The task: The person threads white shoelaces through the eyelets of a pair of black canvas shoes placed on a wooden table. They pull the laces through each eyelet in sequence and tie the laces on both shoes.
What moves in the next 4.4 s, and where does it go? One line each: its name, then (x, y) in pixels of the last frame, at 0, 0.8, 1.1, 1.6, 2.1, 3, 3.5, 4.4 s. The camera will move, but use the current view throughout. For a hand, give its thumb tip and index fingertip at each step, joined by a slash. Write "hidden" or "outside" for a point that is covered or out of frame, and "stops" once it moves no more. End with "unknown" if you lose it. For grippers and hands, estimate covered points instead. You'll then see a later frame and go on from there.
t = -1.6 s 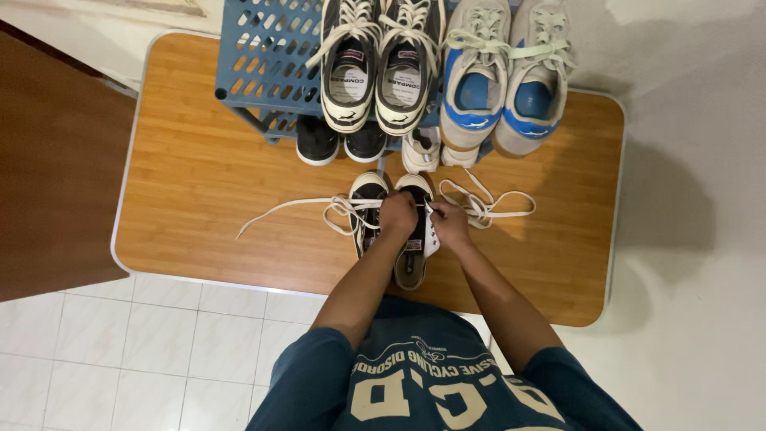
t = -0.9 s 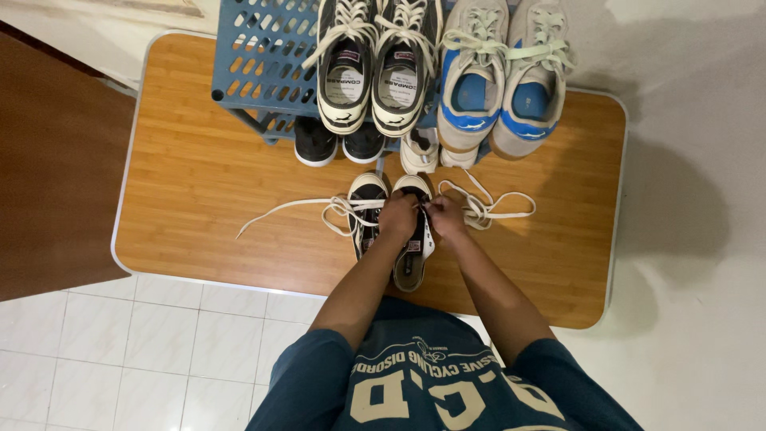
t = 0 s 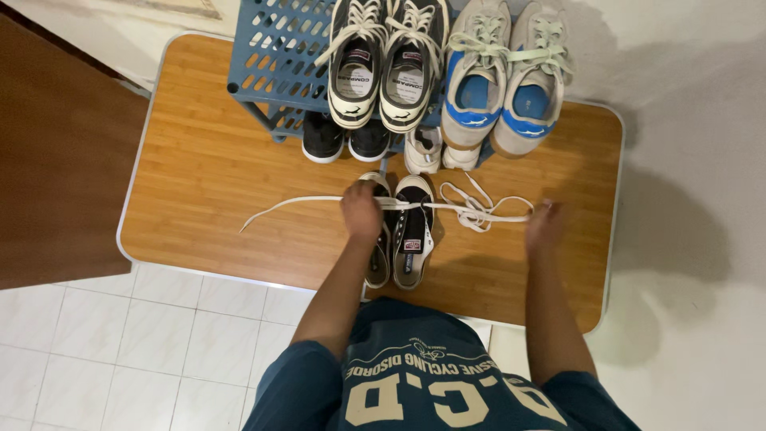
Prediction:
left hand: (372, 199)/(374, 182) (350, 211)/(349, 208) (308, 197)/(305, 200) (312, 185)/(305, 181) (407, 215)/(408, 205) (398, 214)/(400, 209) (400, 214)/(401, 206) (381, 200)/(380, 200)
right hand: (537, 198)/(542, 195) (448, 209)/(449, 207) (498, 202)/(496, 204) (511, 193)/(525, 186) (424, 207)/(431, 196) (420, 215)/(419, 212) (414, 212)/(414, 211) (426, 215)/(423, 206)

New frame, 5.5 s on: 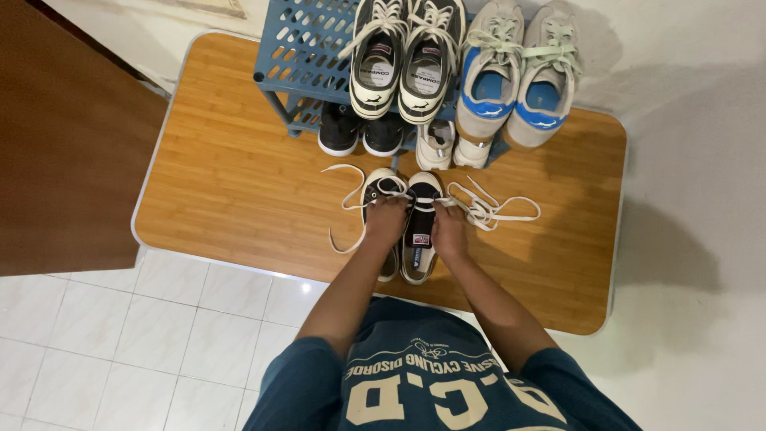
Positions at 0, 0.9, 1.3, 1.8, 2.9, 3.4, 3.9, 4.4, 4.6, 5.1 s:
white shoelace: (407, 198) (396, 208) (408, 200) (404, 204) (408, 206) (404, 199) (409, 190) (412, 202) (411, 203) (425, 207)
left hand: (400, 214)/(403, 203) (346, 227)/(334, 226) (400, 212)/(401, 208) (399, 230)/(398, 232) (395, 202)/(394, 196) (388, 187)/(388, 181) (357, 187)/(354, 185) (395, 193)/(393, 192) (381, 196)/(379, 194) (420, 212)/(417, 209)
right hand: (439, 220)/(434, 202) (441, 222)/(441, 198) (444, 219)/(442, 205) (447, 222)/(443, 210) (443, 220)/(444, 207) (418, 200)/(413, 205) (460, 187)/(454, 194) (434, 206)/(432, 212) (437, 209)/(438, 213) (435, 209)/(439, 212)

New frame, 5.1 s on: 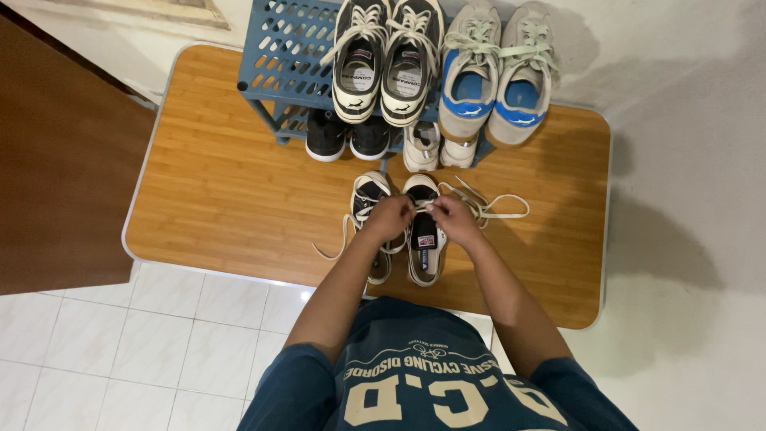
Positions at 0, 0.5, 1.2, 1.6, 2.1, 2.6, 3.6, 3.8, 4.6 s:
white shoelace: (419, 206) (405, 202) (387, 210) (388, 210) (433, 212) stops
left hand: (414, 210)/(410, 207) (419, 212)/(417, 212) (424, 210)/(421, 211) (426, 210)/(423, 212) (423, 226)/(423, 206) (418, 226)/(404, 211) (405, 225)/(404, 210) stops
right hand: (428, 207)/(433, 210) (443, 214)/(440, 207) (443, 219)/(438, 210) (438, 217)/(437, 210) (459, 210)/(459, 205) (498, 204)/(494, 205) (515, 216)/(523, 212) (464, 209)/(467, 198) (473, 217)/(476, 214)

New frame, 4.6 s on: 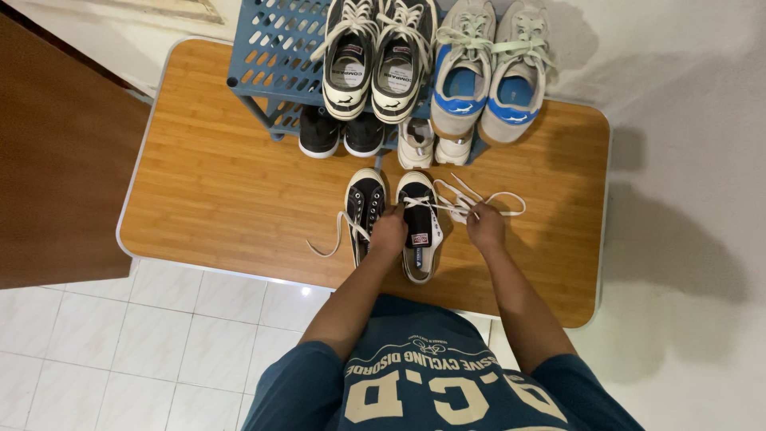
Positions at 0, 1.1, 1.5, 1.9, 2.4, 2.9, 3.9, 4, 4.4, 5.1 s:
white shoelace: (429, 205) (406, 208) (401, 209) (400, 208) (377, 216) (391, 210) (382, 208) (385, 209) (399, 207) (400, 211)
left hand: (401, 222)/(401, 205) (400, 216)/(399, 211) (399, 213)/(399, 212) (392, 207)/(390, 206) (316, 198)/(317, 196) (383, 214)/(383, 199) (342, 211)/(331, 199) (365, 212)/(362, 194) (387, 221)/(386, 208) (400, 255)/(396, 255)
right hand: (471, 213)/(473, 210) (413, 212)/(415, 212) (409, 211)/(409, 210) (409, 212)/(409, 212) (408, 210)/(408, 210) (409, 212)/(408, 209) (422, 209)/(421, 205) (421, 209)/(420, 205) (425, 209)/(424, 206) (429, 207)/(426, 197)

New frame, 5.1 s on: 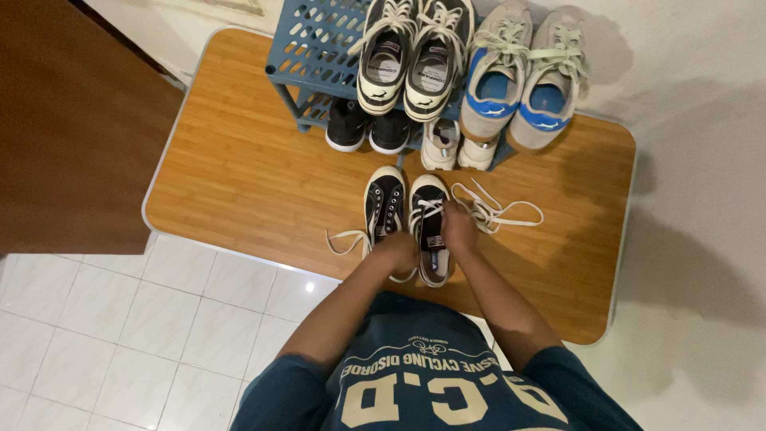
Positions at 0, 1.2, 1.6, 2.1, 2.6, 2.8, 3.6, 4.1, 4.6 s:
white shoelace: (418, 214) (400, 205) (390, 203) (408, 197) (408, 202) (410, 210) (415, 206) (389, 222) (390, 222)
left hand: (414, 258)/(410, 258) (358, 194)/(362, 201) (385, 181)/(392, 173) (364, 180)/(355, 173) (371, 184)/(367, 189) (378, 197)/(379, 195) (424, 213)/(417, 213) (435, 219)/(435, 219) (435, 219)/(434, 219)
right hand: (448, 212)/(445, 202) (445, 219)/(447, 220) (393, 212)/(386, 211) (438, 191)/(434, 198) (437, 206)/(434, 212) (438, 211)/(436, 214) (438, 222)/(449, 217) (451, 226)/(449, 221) (449, 229)/(445, 227)

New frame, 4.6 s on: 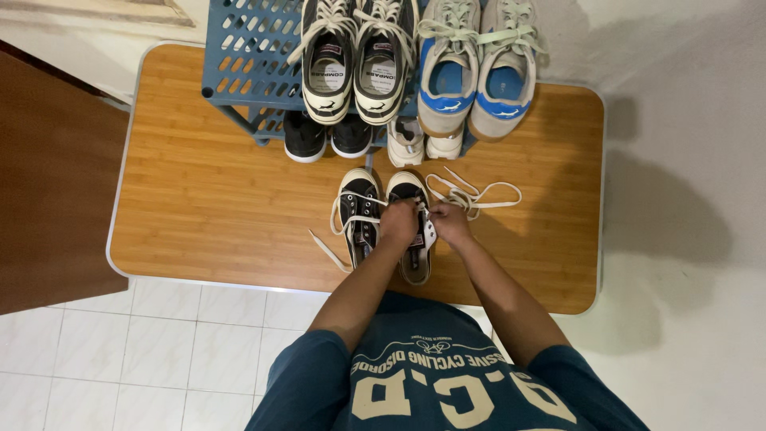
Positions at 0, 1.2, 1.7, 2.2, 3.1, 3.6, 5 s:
white shoelace: (369, 219) (369, 218) (368, 218) (419, 211) (417, 205) (408, 202) (411, 202)
left hand: (414, 209)/(413, 209) (412, 212)/(413, 214) (414, 212)/(413, 215) (409, 218)/(413, 200) (398, 225)/(389, 225) (396, 228)/(392, 228) (391, 226)/(385, 215)
right hand: (430, 216)/(427, 214) (432, 215)/(429, 212) (430, 215)/(427, 211) (433, 210)/(430, 211) (503, 191)/(499, 196) (443, 202)/(444, 200) (450, 204)/(455, 200)

